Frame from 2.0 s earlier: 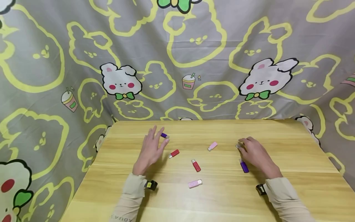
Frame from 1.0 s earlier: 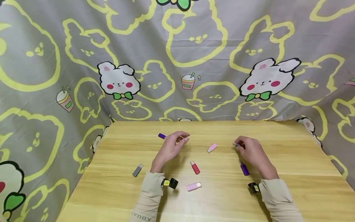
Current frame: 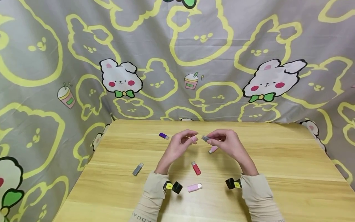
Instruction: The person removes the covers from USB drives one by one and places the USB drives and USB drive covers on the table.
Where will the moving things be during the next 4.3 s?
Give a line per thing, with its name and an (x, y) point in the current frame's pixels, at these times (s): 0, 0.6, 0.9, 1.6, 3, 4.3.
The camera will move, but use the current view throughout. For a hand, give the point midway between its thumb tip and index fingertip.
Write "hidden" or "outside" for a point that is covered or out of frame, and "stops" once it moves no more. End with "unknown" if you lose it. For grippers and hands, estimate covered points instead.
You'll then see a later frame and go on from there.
clear USB cover: (203, 137) (198, 141) (198, 142) (198, 143) (181, 137) (192, 136)
left hand: (197, 137) (199, 142) (199, 143) (199, 143) (183, 138) (191, 136)
right hand: (208, 141) (202, 143) (202, 145) (202, 145) (203, 134) (213, 135)

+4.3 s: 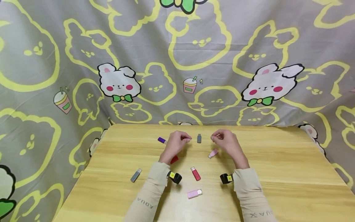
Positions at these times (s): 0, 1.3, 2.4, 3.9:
pink USB drive: (214, 154) (214, 154) (213, 154) (203, 149)
clear USB cover: (210, 157) (210, 157) (209, 156) (199, 149)
left hand: (190, 140) (190, 138) (180, 142) (200, 149)
right hand: (212, 138) (214, 145) (212, 157) (202, 152)

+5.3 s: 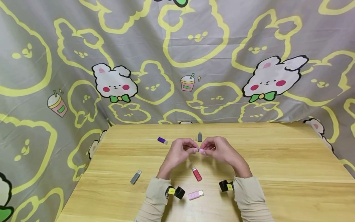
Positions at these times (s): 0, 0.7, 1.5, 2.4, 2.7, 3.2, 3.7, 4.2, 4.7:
pink USB drive: (202, 151) (203, 152) (215, 145) (213, 138) stops
clear USB cover: (198, 150) (199, 151) (187, 145) (187, 148) (190, 147) (204, 140) stops
left hand: (199, 150) (199, 151) (189, 146) (189, 147) (191, 147) (204, 140) (209, 139) (208, 138) (181, 141)
right hand: (202, 153) (203, 154) (215, 145) (214, 137) (218, 135) (238, 144) (246, 145) (250, 144) (251, 162)

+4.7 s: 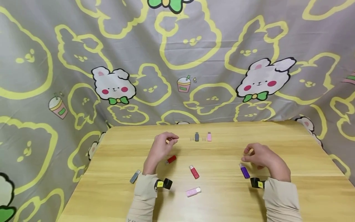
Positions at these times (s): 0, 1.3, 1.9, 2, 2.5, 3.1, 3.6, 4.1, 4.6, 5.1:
purple USB drive: (245, 172) (231, 150) (203, 147) (201, 147) (198, 149) (198, 152) (202, 155) (203, 152) (187, 138) (183, 137)
clear USB cover: (241, 165) (228, 149) (200, 146) (197, 146) (194, 148) (194, 149) (188, 146) (177, 142) (173, 141) (172, 141)
left hand: (178, 140) (172, 140) (183, 143) (186, 145) (195, 147) (195, 150) (189, 146) (178, 142) (174, 141) (173, 141)
right hand: (245, 158) (231, 154) (205, 149) (203, 150) (199, 151) (198, 154) (202, 156) (204, 153) (188, 138) (185, 134)

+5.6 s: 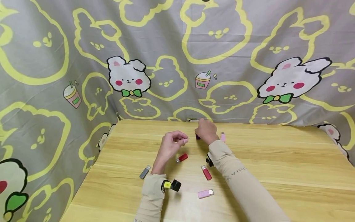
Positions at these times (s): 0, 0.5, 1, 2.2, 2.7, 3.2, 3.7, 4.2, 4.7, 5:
red USB drive: (207, 174) (207, 174) (207, 174) (207, 174) (205, 170) (210, 160) (214, 150) (211, 150) stops
clear USB cover: (204, 168) (204, 168) (204, 168) (204, 168) (202, 168) (207, 158) (210, 147) (206, 147) stops
left hand: (187, 140) (189, 136) (192, 136) (187, 141) (191, 142) (192, 142) (196, 144) (207, 148) stops
right hand: (199, 131) (215, 139) (223, 151) (210, 166) (207, 173) (210, 163) (214, 152) (212, 153) stops

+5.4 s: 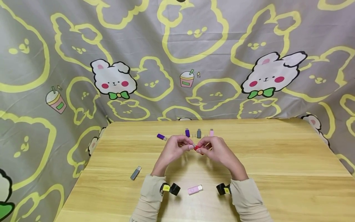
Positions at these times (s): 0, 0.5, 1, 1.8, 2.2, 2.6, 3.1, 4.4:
red USB drive: (197, 148) (199, 149) (211, 151) (226, 135) stops
clear USB cover: (194, 147) (194, 147) (184, 142) (186, 145) (199, 145) (215, 135) (221, 136) (222, 136)
left hand: (194, 147) (195, 147) (186, 143) (187, 145) (200, 146) (215, 135) (221, 136) (187, 128)
right hand: (198, 151) (199, 152) (212, 153) (229, 134) (229, 136) (232, 133) (243, 127) (230, 125)

